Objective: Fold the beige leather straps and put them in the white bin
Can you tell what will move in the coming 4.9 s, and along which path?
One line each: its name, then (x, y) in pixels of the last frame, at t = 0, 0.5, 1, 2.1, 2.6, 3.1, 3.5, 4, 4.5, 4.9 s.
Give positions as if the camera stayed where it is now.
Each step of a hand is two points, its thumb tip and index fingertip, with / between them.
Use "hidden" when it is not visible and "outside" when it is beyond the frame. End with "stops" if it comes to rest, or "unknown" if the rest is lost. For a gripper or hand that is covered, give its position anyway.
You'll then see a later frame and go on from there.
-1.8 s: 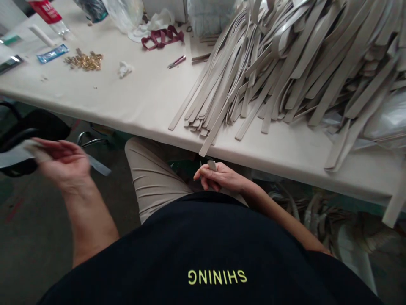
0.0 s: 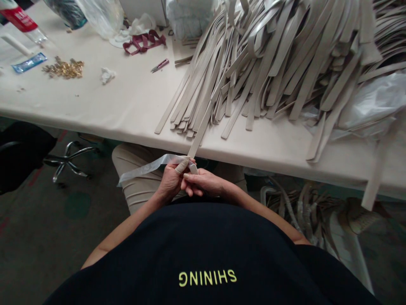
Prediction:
beige leather strap: (193, 169) (192, 173) (189, 173) (166, 166) (168, 158) (170, 149) (215, 178) (220, 176) stops
translucent plastic strip: (152, 166) (155, 167) (149, 164) (120, 159) (104, 144) (82, 124) (120, 165) hidden hidden hidden
left hand: (189, 160)/(189, 161) (193, 164)/(193, 165) (180, 163)/(179, 164) (170, 166)/(171, 161) unknown
right hand: (183, 176)/(183, 189) (181, 180)/(185, 193) (191, 186)/(191, 189) (186, 178)/(191, 181) unknown

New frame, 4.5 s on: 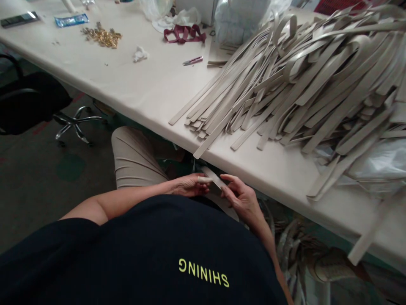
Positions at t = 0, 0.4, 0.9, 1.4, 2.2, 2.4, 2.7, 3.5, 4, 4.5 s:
beige leather strap: (217, 180) (218, 182) (216, 180) (222, 181) (209, 175) (208, 186) (216, 193) (245, 189) (276, 252) (329, 274)
left hand: (217, 181)/(210, 180) (209, 174)/(208, 176) (211, 175)/(207, 175) (206, 171)/(203, 172) (208, 178)/(212, 175) (182, 153)/(188, 151) (122, 130)/(126, 123) (237, 196)/(230, 183) (234, 219)/(233, 211) (216, 197)/(214, 193)
right hand: (221, 184)/(219, 175) (225, 190)/(221, 184) (219, 187)/(217, 174) (235, 195)/(226, 192) (216, 186)/(208, 187) (247, 203)/(238, 207) (335, 226)/(315, 226) (278, 202)/(248, 188) outside (379, 283)/(350, 269)

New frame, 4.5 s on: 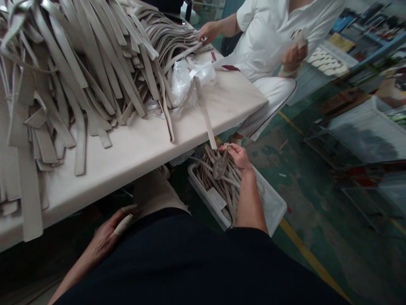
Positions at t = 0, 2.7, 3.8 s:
left hand: (132, 216)/(137, 210) (143, 214)/(147, 210) (132, 219)/(136, 207)
right hand: (227, 146)/(223, 150) (254, 155)/(264, 146) (26, 175)/outside

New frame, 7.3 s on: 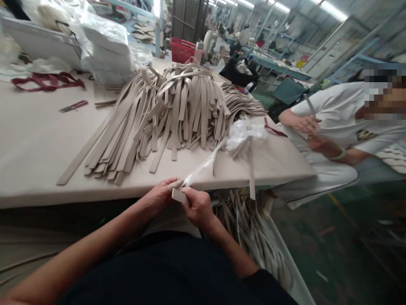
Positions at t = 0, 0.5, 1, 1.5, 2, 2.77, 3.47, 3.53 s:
beige leather strap: (180, 197) (215, 151) (211, 151) (211, 147) (231, 149) (118, 202) (140, 201) (138, 201)
translucent plastic strip: (200, 169) (184, 177) (153, 180) (111, 191) (42, 209) (96, 239) (125, 230) (125, 228)
left hand: (186, 185)/(185, 188) (168, 182)/(165, 188) (108, 182)/(107, 188) unknown
right hand: (180, 199)/(175, 196) (213, 152)/(209, 146) (209, 150)/(208, 153) (210, 148)/(209, 151) (226, 152)/(223, 143) (109, 217)/(98, 225) (123, 221)/(134, 221) (120, 218)/(131, 219)

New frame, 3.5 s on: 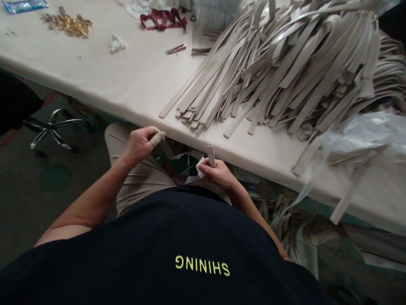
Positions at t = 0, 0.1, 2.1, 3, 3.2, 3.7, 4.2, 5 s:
beige leather strap: (211, 158) (210, 157) hidden (196, 167) (195, 167) (206, 170) (219, 173) (222, 172)
translucent plastic strip: (193, 174) (193, 172) (187, 158) (191, 156) (185, 154) (189, 155) (192, 156) hidden
left hand: (167, 139)/(164, 143) (175, 151)/(172, 154) (189, 156)/(184, 162) (197, 161)/(193, 164) (193, 157)/(189, 161) (201, 165)/(198, 166) (210, 167)/(205, 168) (213, 167)/(208, 168)

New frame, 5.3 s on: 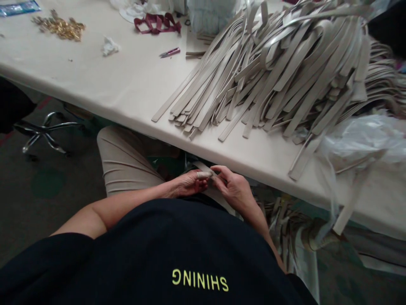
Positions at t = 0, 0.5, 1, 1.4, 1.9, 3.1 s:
beige leather strap: (213, 175) (226, 180) (204, 172) (209, 189) (213, 191) (265, 238)
left hand: (213, 174)/(208, 174) (205, 168)/(200, 168) (198, 162)/(202, 168) (156, 143)/(160, 142) (201, 188)/(198, 192) (231, 209)/(231, 205)
right hand: (216, 179)/(213, 172) (241, 195)/(233, 191) (215, 179)/(205, 179) (277, 197)/(266, 204) (240, 189)/(227, 192) (372, 303)/(325, 284)

